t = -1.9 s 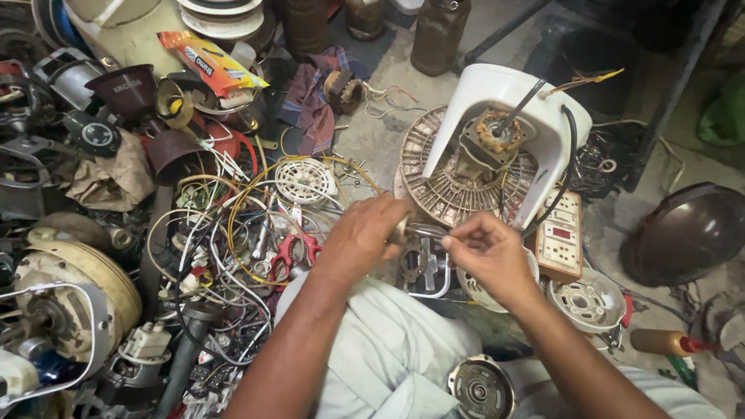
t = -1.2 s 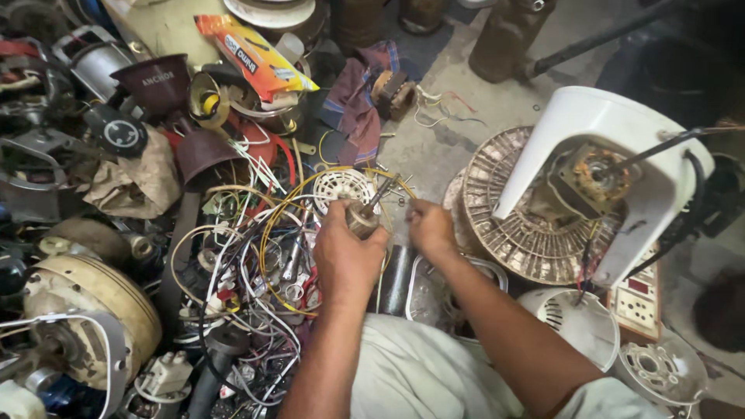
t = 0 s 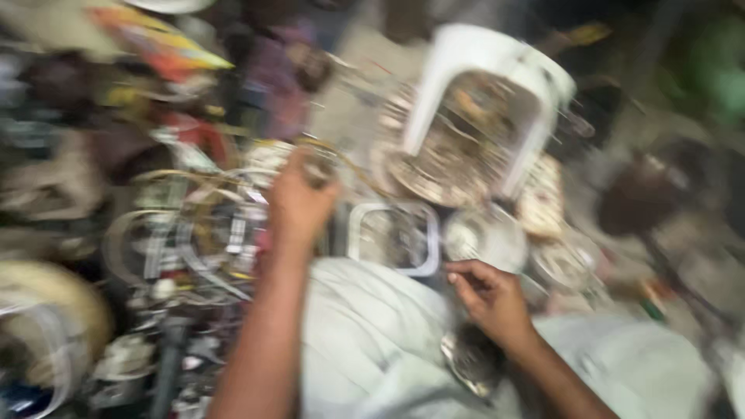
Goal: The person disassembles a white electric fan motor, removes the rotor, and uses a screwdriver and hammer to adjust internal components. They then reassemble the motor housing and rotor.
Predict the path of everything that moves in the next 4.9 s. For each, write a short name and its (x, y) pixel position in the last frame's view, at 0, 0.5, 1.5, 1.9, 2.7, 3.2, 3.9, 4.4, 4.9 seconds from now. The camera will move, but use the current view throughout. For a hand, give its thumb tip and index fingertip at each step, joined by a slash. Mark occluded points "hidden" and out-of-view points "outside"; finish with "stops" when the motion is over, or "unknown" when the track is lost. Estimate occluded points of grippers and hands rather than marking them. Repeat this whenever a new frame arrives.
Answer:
brown rotor with steel shaft: (317, 171) (322, 183) (517, 247) (559, 259) (550, 294) (566, 278) (544, 301) (549, 272) (557, 278)
red-handled pliers: hidden hidden hidden outside (570, 318) (587, 315) (605, 326) outside hidden
left hand: (335, 182)/(310, 154) (330, 199)/(313, 177) (492, 258)/(502, 210) (558, 272)/(543, 232) (540, 330)/(555, 297) (542, 306)/(562, 268) (521, 324)/(545, 294) (524, 257)/(532, 243) (531, 266)/(537, 252)
right hand: (455, 276)/(451, 266) (734, 396)/(742, 384) unknown

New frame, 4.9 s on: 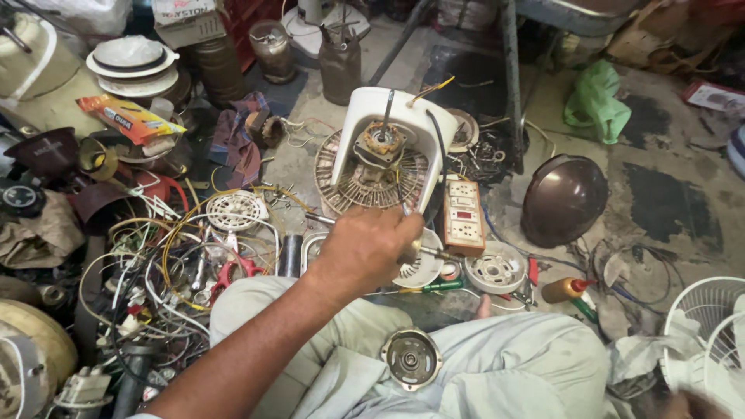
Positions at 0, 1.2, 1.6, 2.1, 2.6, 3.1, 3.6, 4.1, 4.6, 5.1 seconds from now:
brown rotor with steel shaft: (405, 246) (264, 238) hidden hidden hidden (270, 251) stops
blue rotor with steel shaft: (382, 137) (382, 137) (382, 137) (382, 137) (382, 137) (394, 132) (409, 61) (396, 145) (365, 235) (379, 264)
left hand: (410, 251)/(406, 236) (285, 244)/(269, 239) (269, 228)/(272, 224) (388, 143)/(386, 132) (395, 144)/(390, 134) (408, 165)/(384, 117) (406, 163)/(379, 112) (421, 164)/(405, 109) (371, 216)/(385, 226) (395, 263)/(389, 267)
right hand: (682, 391)/(711, 379) (441, 171)/(447, 158) (415, 151)/(414, 140) (413, 158)/(412, 143) (413, 156)/(409, 140) (407, 111)/(408, 113) outside/(457, 20) (470, 82)/(479, 69) (468, 235)/(453, 219) (665, 394)/(677, 388)

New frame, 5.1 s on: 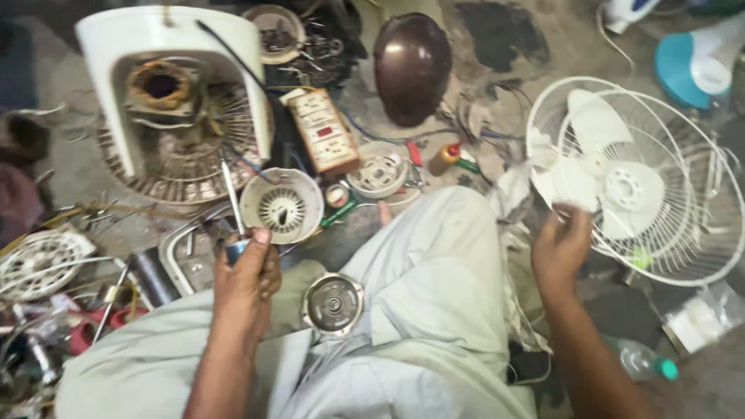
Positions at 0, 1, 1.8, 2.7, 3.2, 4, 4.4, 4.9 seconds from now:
blue rotor with steel shaft: (241, 250) (304, 242) (300, 240) (287, 224) (282, 259) (275, 284) (266, 283) (247, 264)
red-handled pliers: hidden hidden (631, 231) (374, 227) (384, 228) (382, 259) (382, 253) (387, 248)
left hand: (262, 236)/(262, 241) (341, 238)/(311, 220) (330, 236)/(295, 219) (320, 229)/(287, 192) (319, 279)/(311, 244) (300, 304)/(297, 276) (285, 302)/(285, 265) (275, 282)/(264, 254)
right hand: (551, 212)/(558, 202) (491, 262)/(495, 274) (641, 247)/(651, 262) (402, 269)/(366, 223) (407, 249)/(379, 225) (404, 277)/(381, 254) (406, 278)/(378, 255) (412, 288)/(385, 257)

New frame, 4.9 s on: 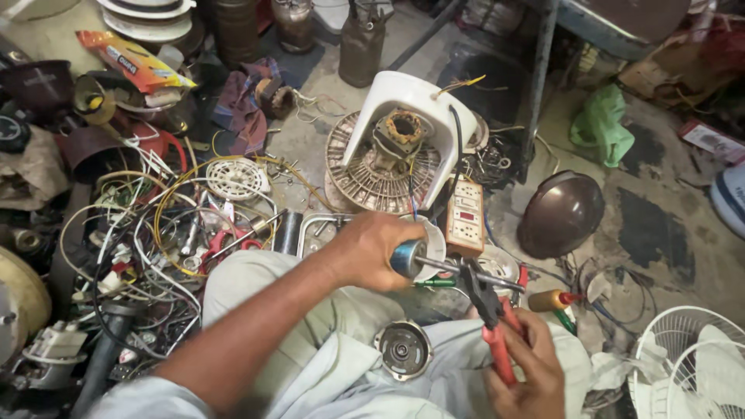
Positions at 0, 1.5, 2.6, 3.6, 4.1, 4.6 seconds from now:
blue rotor with steel shaft: (407, 257) (409, 257) (381, 221) (389, 232) (395, 214) (446, 105)
left hand: (405, 284)/(412, 259) (402, 262)/(409, 240) (397, 239)/(391, 219) (392, 245)/(391, 226) (407, 232)/(404, 212) (404, 159)/(381, 106)
right hand: (494, 368)/(492, 325) (461, 290)/(469, 281) (486, 204)/(485, 194) (421, 238)/(422, 227) (468, 185)/(458, 185) (505, 50)/(506, 58)

